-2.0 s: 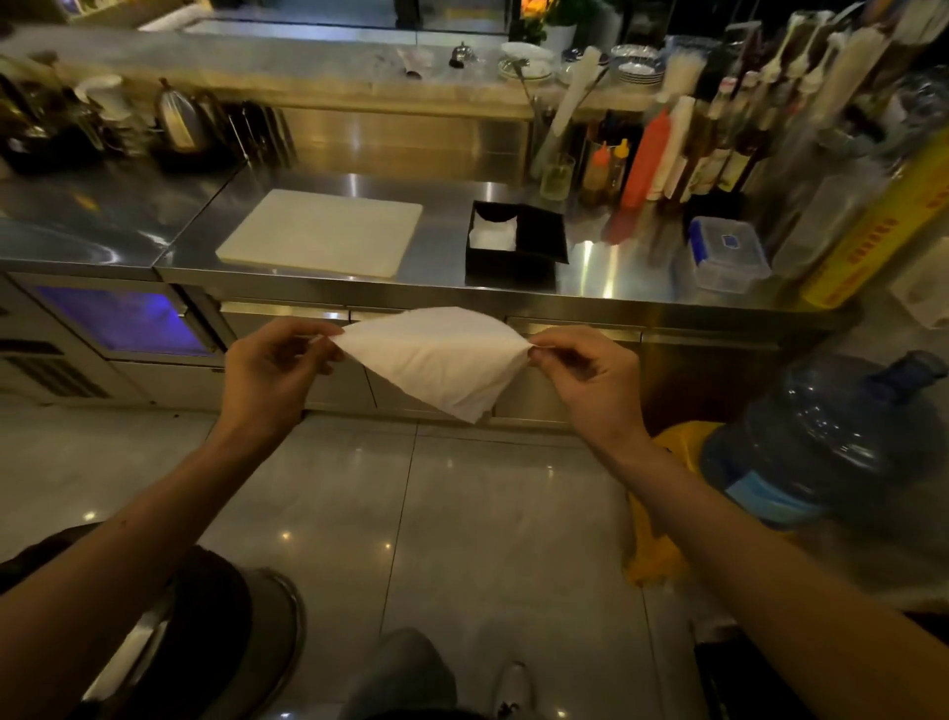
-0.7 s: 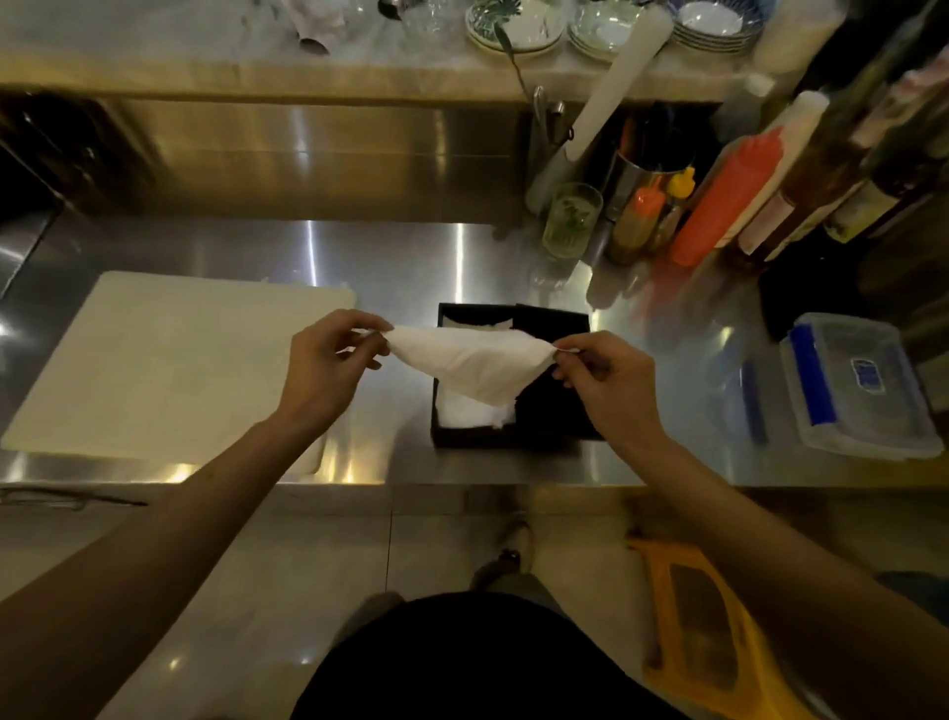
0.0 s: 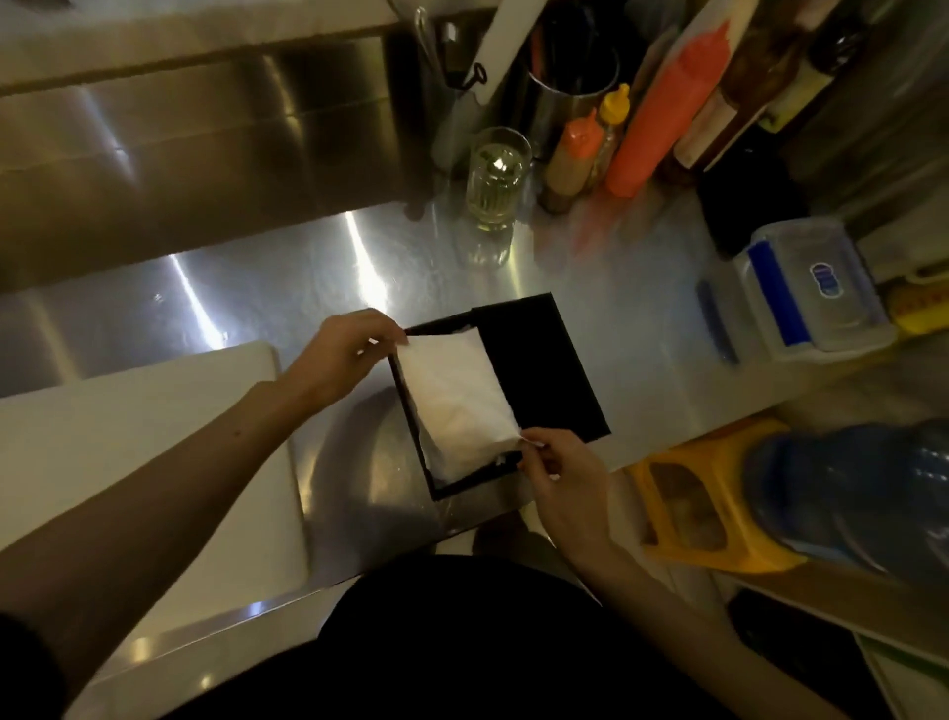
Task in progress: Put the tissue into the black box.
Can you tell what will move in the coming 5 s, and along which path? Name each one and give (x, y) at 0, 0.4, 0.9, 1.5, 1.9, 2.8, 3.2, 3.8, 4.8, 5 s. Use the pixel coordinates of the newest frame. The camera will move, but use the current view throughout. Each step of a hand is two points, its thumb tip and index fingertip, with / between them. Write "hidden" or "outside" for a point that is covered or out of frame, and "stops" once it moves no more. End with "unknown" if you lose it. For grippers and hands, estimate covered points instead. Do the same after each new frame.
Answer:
white tissue: (457, 395) (452, 399) (443, 400) (462, 401) (465, 391) (451, 406) (434, 409) (435, 383) (464, 472) (464, 472)
white tissue: hidden hidden hidden hidden (397, 455) (369, 469) (354, 481) (359, 469) (407, 419) (419, 414)
left hand: (388, 344)/(404, 341) (398, 351)/(411, 346) (414, 376)/(412, 339) (439, 374)/(442, 337) (430, 383)/(437, 368) (347, 382)/(362, 378) (340, 379)/(360, 374) (356, 368)/(375, 366) (387, 382)/(365, 335) (386, 412)/(365, 347)
right hand: (524, 447)/(516, 435) (509, 458)/(503, 447) (504, 462)/(500, 445) (478, 361)/(482, 352) (472, 351)/(470, 345) (444, 341)/(445, 340) (430, 377)/(429, 331) (418, 423)/(413, 373) (458, 404)/(445, 404) (479, 382)/(457, 381)

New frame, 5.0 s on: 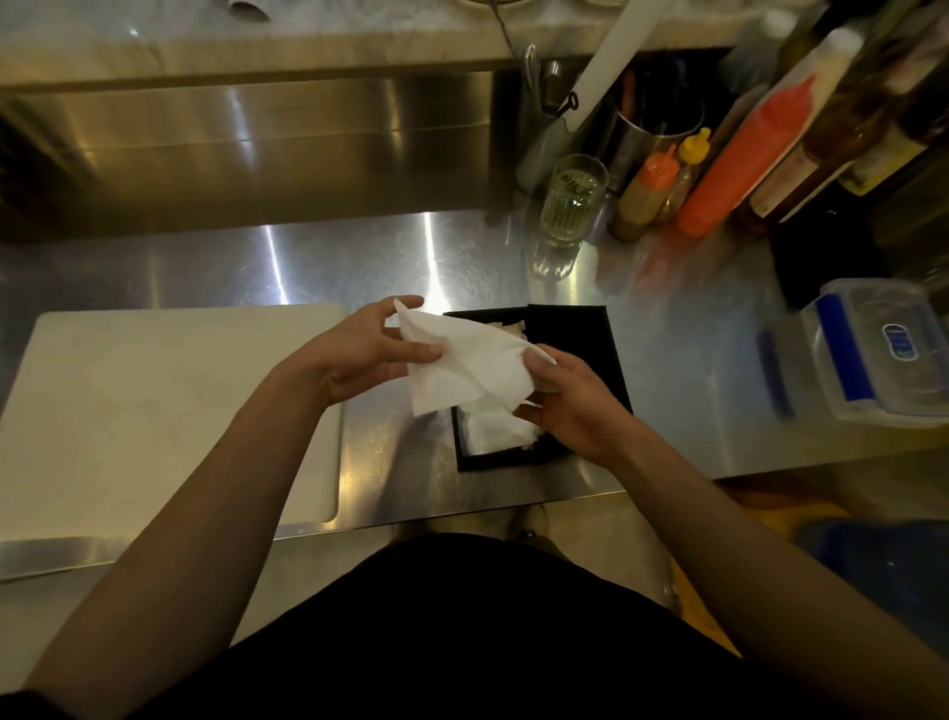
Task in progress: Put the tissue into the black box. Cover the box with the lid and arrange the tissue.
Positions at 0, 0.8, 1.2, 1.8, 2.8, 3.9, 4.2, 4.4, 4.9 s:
black tissue box with hinged lid: (541, 334) (541, 334) (541, 334) (541, 334) (541, 334) (533, 383) (518, 387) (517, 389) (494, 304)
white tissue: (466, 365) (475, 350) (483, 367) (490, 377) (482, 383) (484, 387) hidden hidden hidden
left hand: (437, 356)/(430, 307) (468, 299)/(464, 300) (470, 307)/(464, 309) (485, 323)/(481, 301) (424, 378)/(418, 359) (427, 352)/(470, 357) (427, 359)/(470, 364) (436, 359)/(471, 364) (384, 290)/(423, 302)
right hand: (524, 353)/(504, 351) (493, 334)/(485, 315) (518, 372)/(517, 372) (522, 376)/(545, 362) (470, 392)/(465, 339) (540, 376)/(543, 372) (522, 387)/(537, 374) (520, 390)/(534, 377) (551, 309)/(533, 301)

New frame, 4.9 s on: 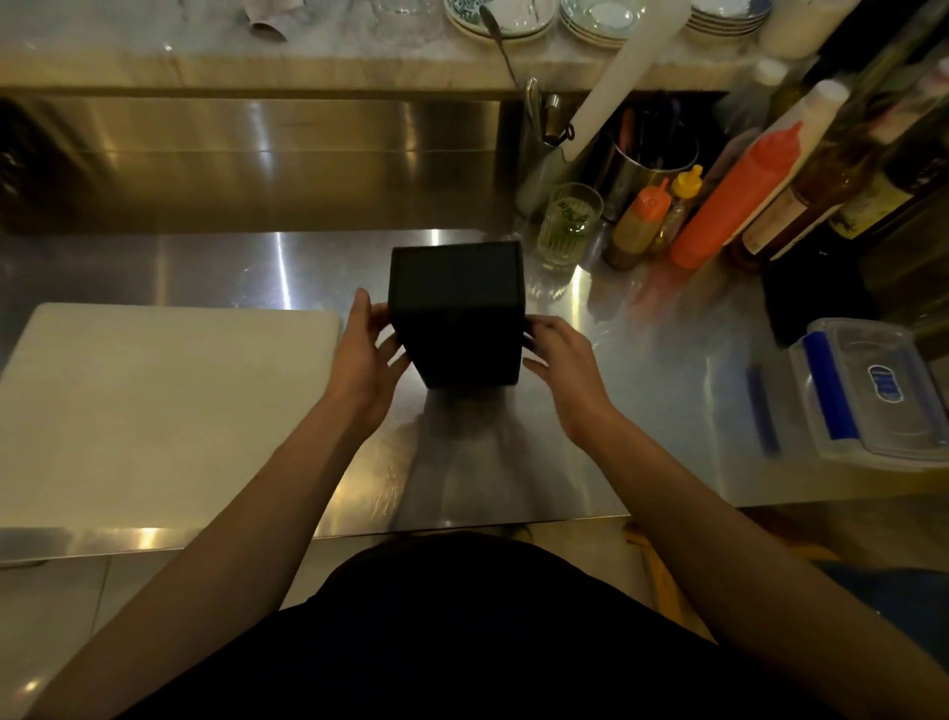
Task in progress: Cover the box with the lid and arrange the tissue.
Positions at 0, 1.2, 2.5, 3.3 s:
black tissue box with hinged lid: (458, 312) (453, 400) (449, 398) (457, 404)
left hand: (370, 300)/(408, 313) (435, 423)/(419, 376) (432, 425)/(418, 379) (433, 412)/(417, 374)
right hand: (534, 328)/(518, 319) (462, 395)/(469, 399) (463, 389)/(465, 395) (502, 358)/(500, 341)

